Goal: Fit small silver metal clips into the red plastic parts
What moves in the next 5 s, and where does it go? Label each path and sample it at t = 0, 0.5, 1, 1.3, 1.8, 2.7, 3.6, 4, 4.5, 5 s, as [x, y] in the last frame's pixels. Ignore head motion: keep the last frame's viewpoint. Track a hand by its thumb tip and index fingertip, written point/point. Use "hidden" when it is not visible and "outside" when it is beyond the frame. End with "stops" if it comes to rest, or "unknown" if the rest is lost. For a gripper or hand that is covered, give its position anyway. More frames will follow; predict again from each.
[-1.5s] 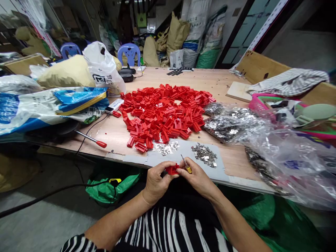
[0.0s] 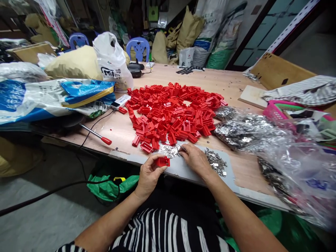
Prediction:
red plastic part: [163, 162] [165, 165] [167, 167] [168, 168] [170, 169] [172, 168] [171, 164] stops
small yellow-handled screwdriver: hidden hidden [185, 164] [188, 165] [188, 165] [190, 168] [187, 163] [181, 173] [179, 171] [177, 170]
small silver metal clip: hidden [180, 153] [174, 163] [176, 165] [175, 165] hidden hidden hidden hidden hidden
left hand: [166, 166]/[164, 157] [169, 169]/[166, 159] [172, 172]/[169, 161] [173, 172]/[170, 162] [175, 173]/[174, 163] [175, 173]/[174, 163] [174, 170]/[176, 159] stops
right hand: [181, 152]/[180, 152] [181, 154]/[181, 153] [174, 161]/[176, 164] [176, 163]/[178, 165] [177, 163]/[179, 167] [180, 165]/[183, 169] [183, 166]/[179, 163] [183, 172]/[178, 171] [181, 172]/[176, 171] [179, 171]/[174, 168]

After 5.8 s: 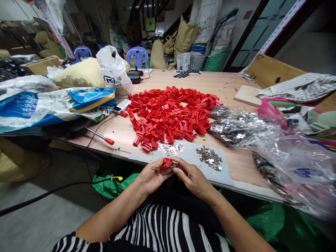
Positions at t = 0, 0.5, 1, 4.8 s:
red plastic part: [166, 164] [163, 163] [148, 163] hidden
left hand: [164, 157]/[167, 159] [159, 156]/[164, 157] [149, 160]/[146, 164] [155, 183]/[153, 180]
right hand: [174, 168]/[167, 158] [170, 167]/[163, 157] [169, 152]/[167, 150] outside

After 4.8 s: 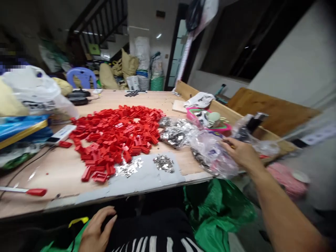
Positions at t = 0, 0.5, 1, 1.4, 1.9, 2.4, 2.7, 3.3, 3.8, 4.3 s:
red plastic part: [127, 155] [127, 155] [127, 158] [127, 183] [124, 183] [124, 180] [123, 179] [126, 178] [130, 182] [128, 183]
small yellow-handled screwdriver: hidden hidden hidden [142, 176] [144, 169] [146, 163] [142, 165] [136, 182] [138, 185] hidden
left hand: [115, 216]/[114, 212] [124, 203]/[127, 201] [120, 187]/[119, 176] [127, 186]/[128, 177] [126, 185]/[123, 178] [124, 183]/[123, 175] [123, 182]/[122, 169] [128, 180]/[127, 168] [129, 183]/[130, 171] [131, 187]/[127, 175]
right hand: [219, 142]/[219, 142] [142, 158]/[136, 155] [128, 160]/[129, 162] [133, 177]/[133, 178] [141, 164]/[142, 164] [144, 164]/[143, 163] [139, 167]/[137, 168] [140, 181]/[133, 185] [136, 189]/[131, 189] [153, 158]/[156, 158]

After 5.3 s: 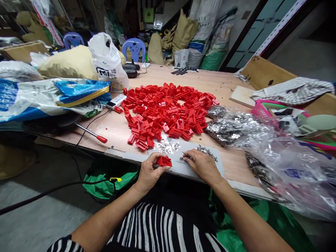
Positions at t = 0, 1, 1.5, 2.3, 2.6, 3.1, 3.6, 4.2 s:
small yellow-handled screwdriver: hidden [179, 163] [184, 163] [179, 164] [175, 167] [174, 167] [172, 168] hidden
small silver metal clip: [182, 158] [172, 161] [171, 165] hidden hidden hidden hidden hidden
left hand: [169, 167]/[165, 157] [169, 167]/[169, 157] [170, 169]/[169, 158] [166, 166]/[170, 157] stops
right hand: [186, 157]/[184, 156] [174, 163]/[171, 166] [173, 163]/[176, 166] [178, 166]/[174, 162] [177, 168]/[173, 167] [176, 168]/[173, 168] [174, 167]/[172, 169] [173, 169]/[170, 169]

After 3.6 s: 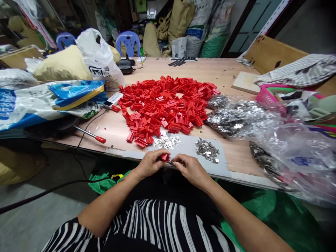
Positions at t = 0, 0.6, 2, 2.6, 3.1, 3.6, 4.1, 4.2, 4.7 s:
red plastic part: [165, 157] [165, 158] [165, 158] [165, 158] [157, 157] [159, 163] [156, 163] [156, 166] [150, 173]
left hand: [167, 161]/[170, 154] [169, 164]/[172, 153] [166, 162]/[172, 150] [168, 163]/[171, 152] [164, 159]/[160, 151] [155, 153]/[160, 158] [153, 155]/[157, 159] [152, 157]/[154, 161] [145, 165]/[143, 174]
right hand: [175, 162]/[172, 164] [173, 164]/[170, 164] [174, 164]/[170, 163] [172, 163]/[168, 162] [176, 164]/[169, 156] [166, 166]/[161, 159] [160, 165]/[159, 163] [156, 170]/[158, 165] [152, 176]/[154, 173]

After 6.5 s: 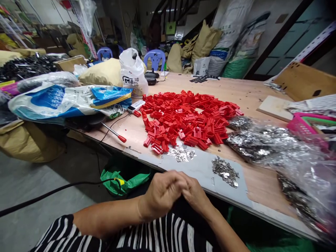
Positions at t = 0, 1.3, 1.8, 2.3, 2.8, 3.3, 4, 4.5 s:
red plastic part: [157, 148] [156, 148] [158, 155] [180, 175] [184, 179] [175, 180] [181, 195] hidden
right hand: [174, 181]/[171, 180] [158, 155]/[158, 151] [163, 162]/[162, 160] [187, 180]/[183, 179] [189, 184]/[185, 181] [174, 182]/[169, 178] [216, 186]/[211, 178] [237, 188]/[234, 185]

